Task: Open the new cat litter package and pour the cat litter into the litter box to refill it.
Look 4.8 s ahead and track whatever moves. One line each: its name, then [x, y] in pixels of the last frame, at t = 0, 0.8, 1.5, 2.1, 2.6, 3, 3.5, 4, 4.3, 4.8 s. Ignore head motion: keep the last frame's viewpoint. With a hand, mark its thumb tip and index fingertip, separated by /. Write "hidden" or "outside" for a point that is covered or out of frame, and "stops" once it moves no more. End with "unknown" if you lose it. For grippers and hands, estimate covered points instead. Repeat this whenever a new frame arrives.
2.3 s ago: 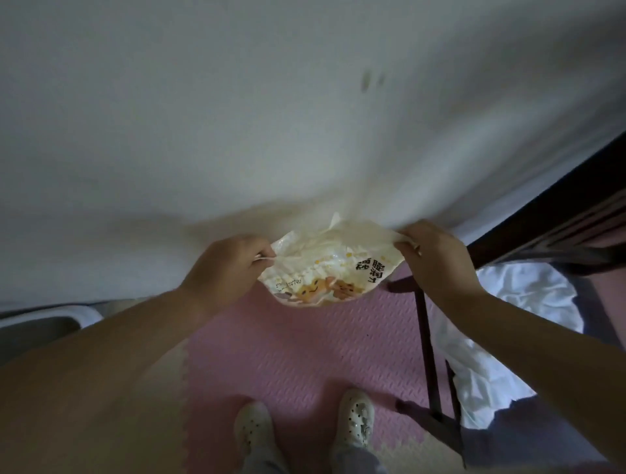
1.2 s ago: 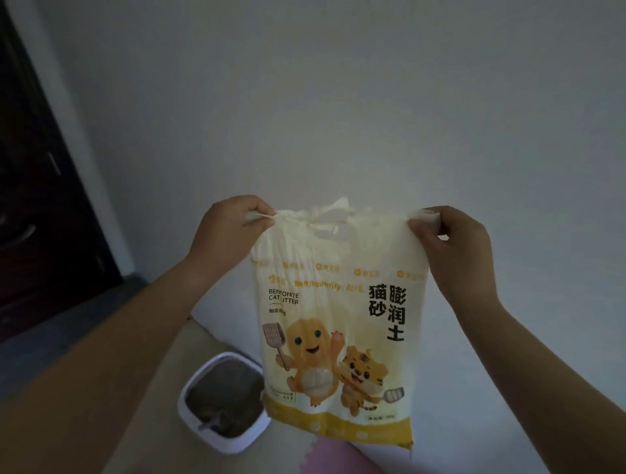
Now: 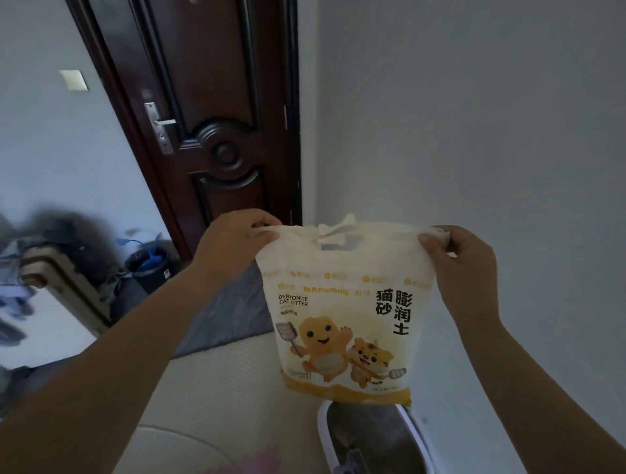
cream and yellow cat litter bag: [344, 313] [339, 219] [353, 276] [327, 361] outside outside outside outside outside outside
left hand: [275, 230]/[283, 225] [334, 180]/[338, 179] [388, 229]/[391, 229] [398, 309]/[401, 314] [404, 455]/[407, 461] outside outside outside outside outside
right hand: [425, 236]/[422, 235] [392, 220]/[390, 220] [407, 271]/[406, 271] [380, 424]/[379, 416] outside outside outside outside outside outside

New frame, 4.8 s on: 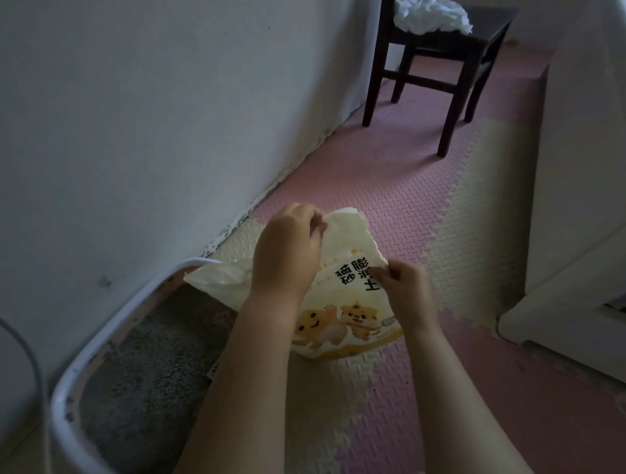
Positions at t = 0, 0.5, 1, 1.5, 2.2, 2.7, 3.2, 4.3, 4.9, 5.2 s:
cream and yellow cat litter bag: [323, 293] [326, 293] [316, 303] [310, 299] [314, 294] [301, 287] [299, 307] [279, 293] [271, 286] [259, 289]
left hand: [322, 220]/[322, 215] [306, 247]/[325, 211] [311, 257]/[310, 252] [295, 252]/[294, 251] [309, 249]/[315, 250] [280, 241]/[285, 243] [307, 252]/[308, 253] [271, 236]/[274, 235] [240, 232]/[252, 232] [220, 239]/[230, 235]
right hand: [369, 270]/[383, 289] [345, 271]/[358, 284] [325, 281]/[337, 293] [344, 316]/[348, 319] [341, 261]/[348, 282] [341, 290]/[347, 297] [349, 265]/[347, 276] [376, 242]/[374, 241] [351, 224]/[352, 226] [325, 225]/[333, 225]

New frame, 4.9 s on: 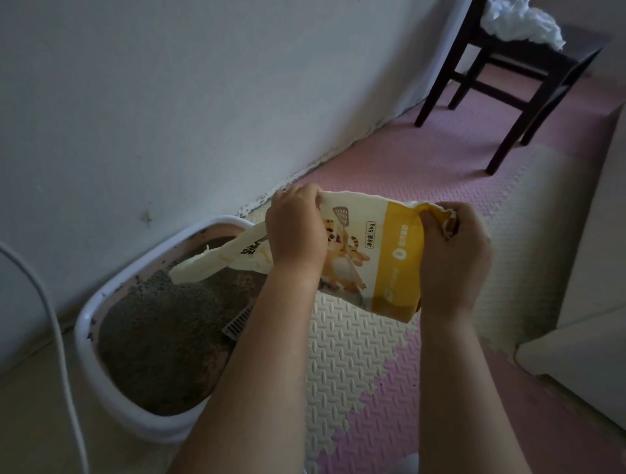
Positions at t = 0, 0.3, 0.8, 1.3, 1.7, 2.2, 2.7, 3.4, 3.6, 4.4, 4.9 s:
cream and yellow cat litter bag: [328, 254] [316, 254] [322, 262] [271, 261] [276, 263] [272, 258] [278, 255] [308, 269] [311, 278] [341, 302] [330, 300]
left hand: [308, 194]/[317, 197] [285, 196]/[294, 196] [346, 187]/[350, 192] [353, 197]/[353, 202] [352, 194]/[353, 194] [335, 174]/[337, 181] [341, 168]/[344, 175] [384, 210]/[383, 213] [394, 241]/[398, 239] [329, 265]/[330, 269] [261, 259]/[262, 260]
right hand: [429, 210]/[429, 211] [404, 204]/[411, 206] [384, 195]/[392, 195] [382, 209]/[394, 202] [391, 257]/[393, 241] [402, 228]/[397, 232] [400, 227]/[399, 236] [419, 232]/[427, 218] [443, 258]/[441, 256] [381, 285]/[376, 263] [363, 272]/[358, 273]

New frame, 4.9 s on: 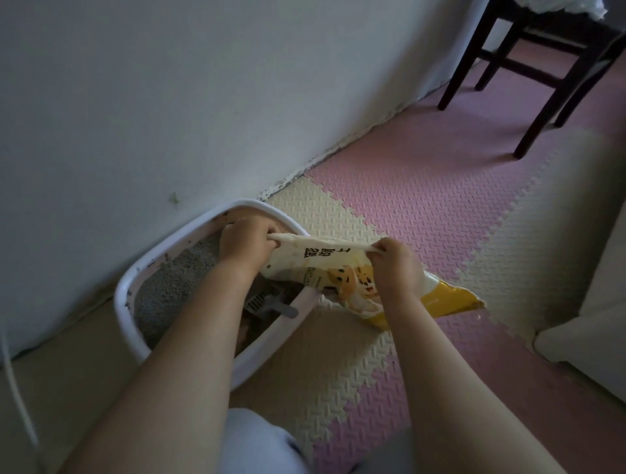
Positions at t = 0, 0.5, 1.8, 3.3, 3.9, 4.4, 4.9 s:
cream and yellow cat litter bag: [342, 276] [330, 272] [353, 271] [499, 291] [597, 171] hidden hidden
left hand: [278, 235]/[278, 237] [302, 216]/[306, 211] [235, 250]/[268, 248] [464, 249]/[470, 223] [499, 93]/[491, 99] unknown
right hand: [376, 250]/[371, 251] [331, 226]/[329, 227] [364, 227]/[361, 228] [596, 304]/[595, 300] outside unknown

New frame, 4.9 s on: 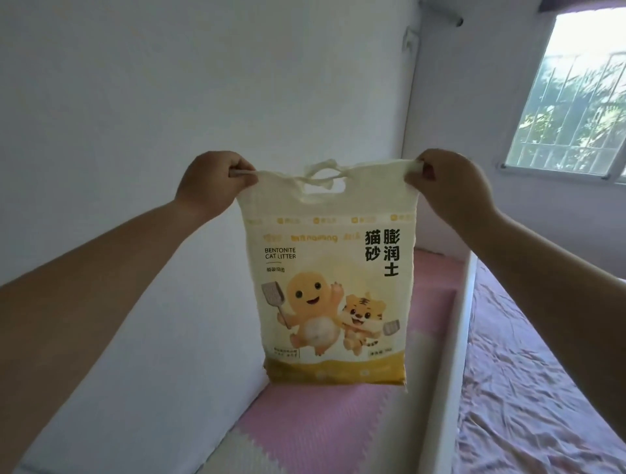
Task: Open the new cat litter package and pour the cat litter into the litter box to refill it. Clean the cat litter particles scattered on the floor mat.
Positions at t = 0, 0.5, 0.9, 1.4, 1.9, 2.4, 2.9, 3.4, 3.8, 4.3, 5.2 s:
cream and yellow cat litter bag: [331, 274] [310, 253] [313, 230] [312, 249] [312, 270] [313, 299] [312, 317] [311, 324] stops
left hand: [255, 175]/[253, 174] [274, 197]/[272, 198] [281, 198]/[280, 200] [286, 231]/[283, 233] [293, 265]/[293, 266] [295, 302]/[296, 303] [297, 320]/[298, 322] [295, 328]/[296, 329] [297, 306]/[295, 308] [301, 199]/[296, 199] [260, 198]/[225, 188]
right hand: [413, 171]/[420, 180] [365, 199]/[371, 200] [354, 195]/[356, 196] [330, 217]/[332, 216] [326, 246]/[328, 247] [323, 276]/[323, 278] [325, 294]/[323, 296] [323, 300]/[322, 302] [313, 288]/[313, 290] [312, 195]/[305, 192] [260, 190]/[243, 170]

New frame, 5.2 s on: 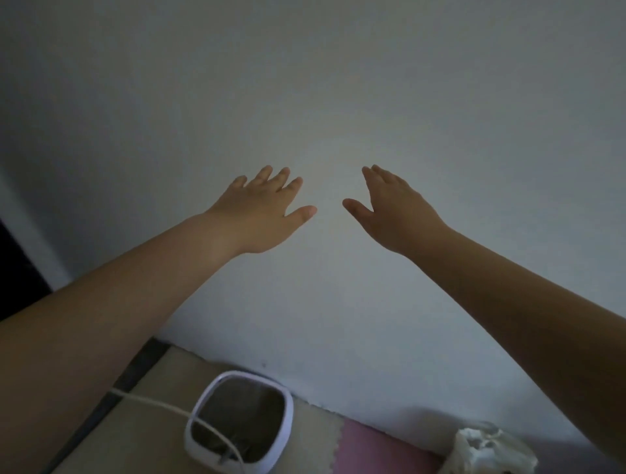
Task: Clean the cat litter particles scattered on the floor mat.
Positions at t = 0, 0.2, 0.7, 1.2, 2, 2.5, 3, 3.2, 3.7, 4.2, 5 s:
left hand: [311, 206]/[301, 173] [255, 221]/[247, 191] [191, 209]/[180, 187] [115, 222]/[106, 203] [54, 203]/[55, 188] [64, 218]/[65, 203] [123, 324]/[124, 309] [142, 366]/[144, 352] [157, 406]/[161, 394] [150, 390]/[158, 390] [158, 385]/[170, 386]
right hand: [346, 198]/[368, 163] [275, 220]/[296, 187] [212, 204]/[223, 178] [138, 214]/[149, 191] [90, 205]/[108, 187] [89, 218]/[108, 202] [145, 325]/[161, 311] [160, 362]/[177, 352] [176, 399]/[188, 389] [171, 399]/[175, 395] [173, 397]/[174, 398]

